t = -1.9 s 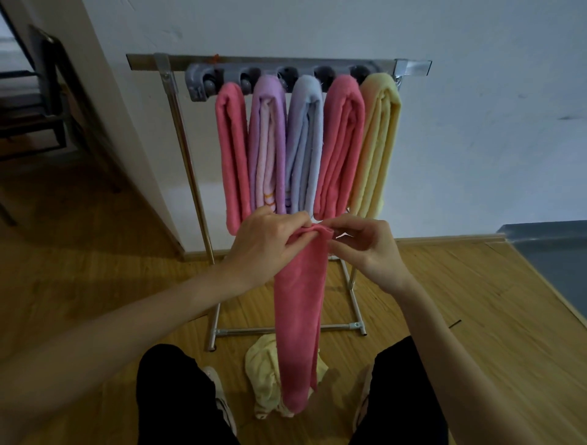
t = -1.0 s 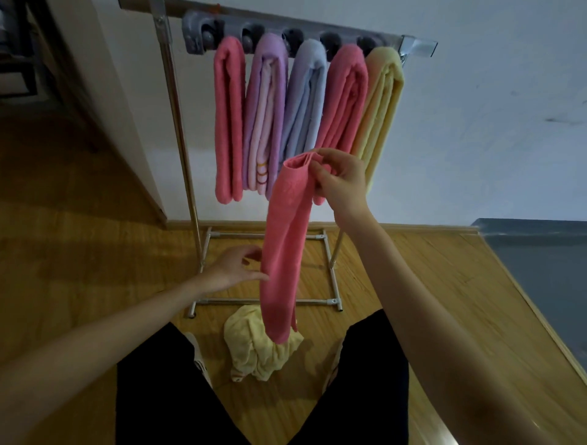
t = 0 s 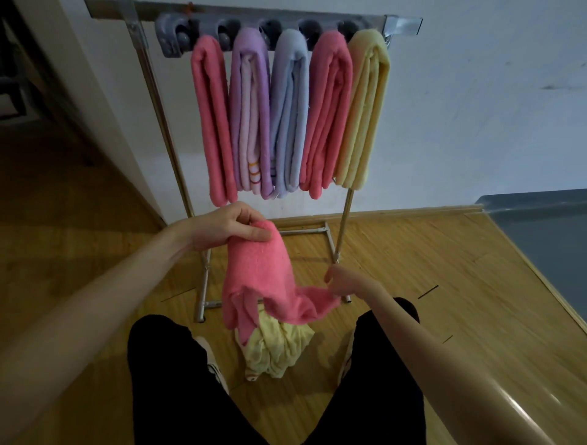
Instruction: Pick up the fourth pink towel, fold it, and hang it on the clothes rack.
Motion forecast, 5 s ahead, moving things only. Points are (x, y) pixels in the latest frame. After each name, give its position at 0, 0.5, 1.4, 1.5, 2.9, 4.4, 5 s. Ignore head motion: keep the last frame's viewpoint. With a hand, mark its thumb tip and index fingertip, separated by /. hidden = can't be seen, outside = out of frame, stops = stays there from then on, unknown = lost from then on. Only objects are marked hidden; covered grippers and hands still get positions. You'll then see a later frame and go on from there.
pink towel: (264, 271) (259, 269) (229, 221) (222, 200) (201, 91) (228, 119) (202, 128)
left hand: (277, 238)/(274, 245) (271, 241)/(273, 248) (213, 203)/(220, 206) (210, 209)/(223, 205) (173, 68)/(186, 51) (235, 164)/(219, 152) (183, 156)/(171, 152)
right hand: (336, 287)/(328, 282) (276, 254)/(265, 259) (282, 221)/(264, 224) (275, 201)/(253, 204) (239, 86)/(231, 68) (264, 146)/(264, 139) (219, 157)/(225, 150)

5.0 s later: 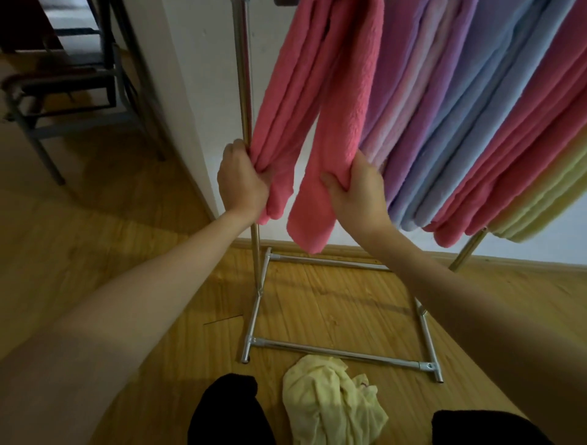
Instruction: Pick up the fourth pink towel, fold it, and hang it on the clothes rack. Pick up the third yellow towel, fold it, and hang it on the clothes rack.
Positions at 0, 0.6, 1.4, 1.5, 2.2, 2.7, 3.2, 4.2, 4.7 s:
pink towel: (335, 115) (321, 157) hidden hidden hidden hidden (368, 74) stops
plain yellow towel: (328, 402) (328, 402) (328, 402) (327, 406) (326, 408) (336, 392) (361, 388) (437, 356) (456, 348)
left hand: (268, 162)/(253, 155) (305, 187)/(291, 169) (306, 382)/(305, 374) (312, 387)/(310, 379) (318, 397)/(314, 392) (324, 374)/(318, 369) (383, 325)/(377, 327) (409, 261)/(393, 255) outside/(476, 363)
right hand: (328, 169)/(338, 160) (330, 191)/(336, 185) (369, 397)/(366, 379) (365, 409)/(362, 394) (349, 401)/(349, 405) (382, 381)/(383, 384) (420, 400)/(419, 402) outside (575, 280)/(565, 233)

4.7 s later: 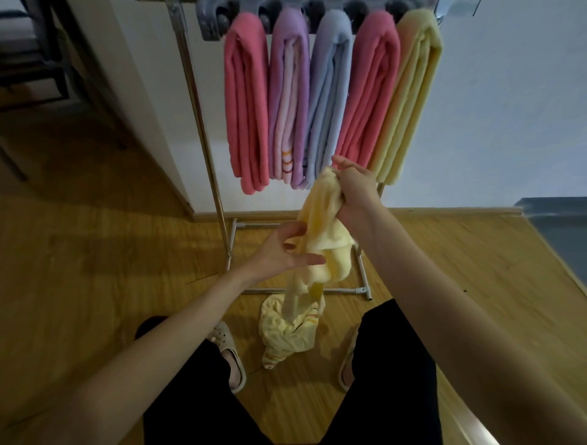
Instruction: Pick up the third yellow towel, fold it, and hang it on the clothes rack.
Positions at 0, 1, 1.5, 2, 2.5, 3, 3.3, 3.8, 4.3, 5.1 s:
plain yellow towel: (321, 234) (275, 273) (286, 231) (305, 249) (299, 263) (291, 266) (271, 256) (259, 256) (276, 280) (310, 273)
left hand: (327, 260)/(317, 231) (280, 188)/(291, 188) (283, 184)/(292, 192) (283, 181)/(276, 186) (275, 204)/(272, 213) (249, 200)/(260, 208) (229, 193)/(237, 202) (222, 187)/(235, 191) (231, 228)/(230, 229) (273, 208)/(282, 205)
right hand: (339, 182)/(332, 163) (296, 259)/(303, 230) (341, 180)/(329, 176) (295, 154)/(309, 176) (292, 163)/(293, 176) (320, 224)/(319, 224) (320, 248)/(316, 246) (260, 261)/(272, 249) (303, 240)/(309, 243) (365, 202)/(369, 202)

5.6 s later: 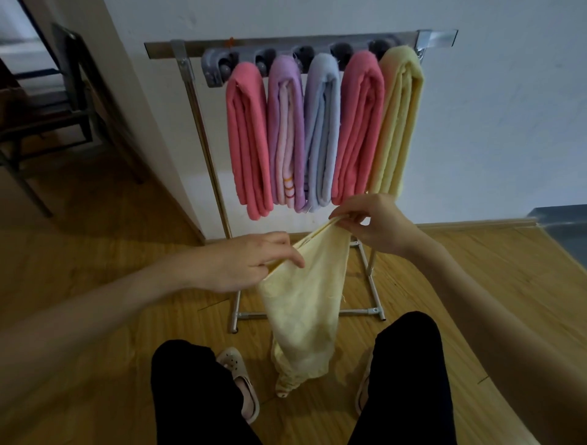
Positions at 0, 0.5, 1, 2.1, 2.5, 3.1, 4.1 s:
plain yellow towel: (307, 298) (312, 307) (311, 290) (313, 265) (300, 249) (298, 278) (269, 284)
left hand: (269, 266)/(310, 268) (287, 274)/(295, 274) (314, 227)/(309, 230) (310, 204)/(312, 167) (295, 285)/(291, 257) (296, 267)/(293, 264) (268, 272)/(263, 278)
right hand: (341, 221)/(330, 215) (326, 216)/(315, 215) (333, 211)/(335, 208) (332, 170)/(329, 162) (328, 165)/(333, 155) (398, 239)/(406, 231) (291, 269)/(290, 274)

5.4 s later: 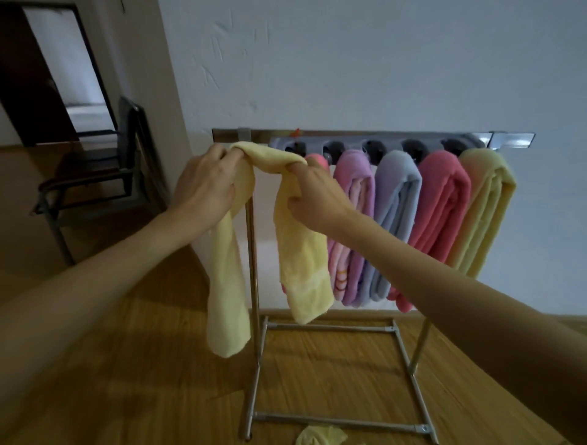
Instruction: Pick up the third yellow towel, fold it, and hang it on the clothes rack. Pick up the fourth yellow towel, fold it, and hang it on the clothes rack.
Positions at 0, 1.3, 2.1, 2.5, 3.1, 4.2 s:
plain yellow towel: (292, 216) (247, 228) (247, 248) (239, 259) (387, 380) (387, 380)
yellow towel with red and orange stripes: (321, 436) (321, 436) (321, 436) (321, 436) (321, 436) outside
left hand: (229, 177)/(240, 151) (266, 209)/(249, 170) (256, 261)/(252, 259) (247, 270)/(241, 269) (264, 364)/(264, 356) outside
right hand: (300, 194)/(286, 170) (287, 217)/(284, 194) (270, 256)/(285, 236) (268, 249)/(270, 245) (302, 352)/(304, 338) outside

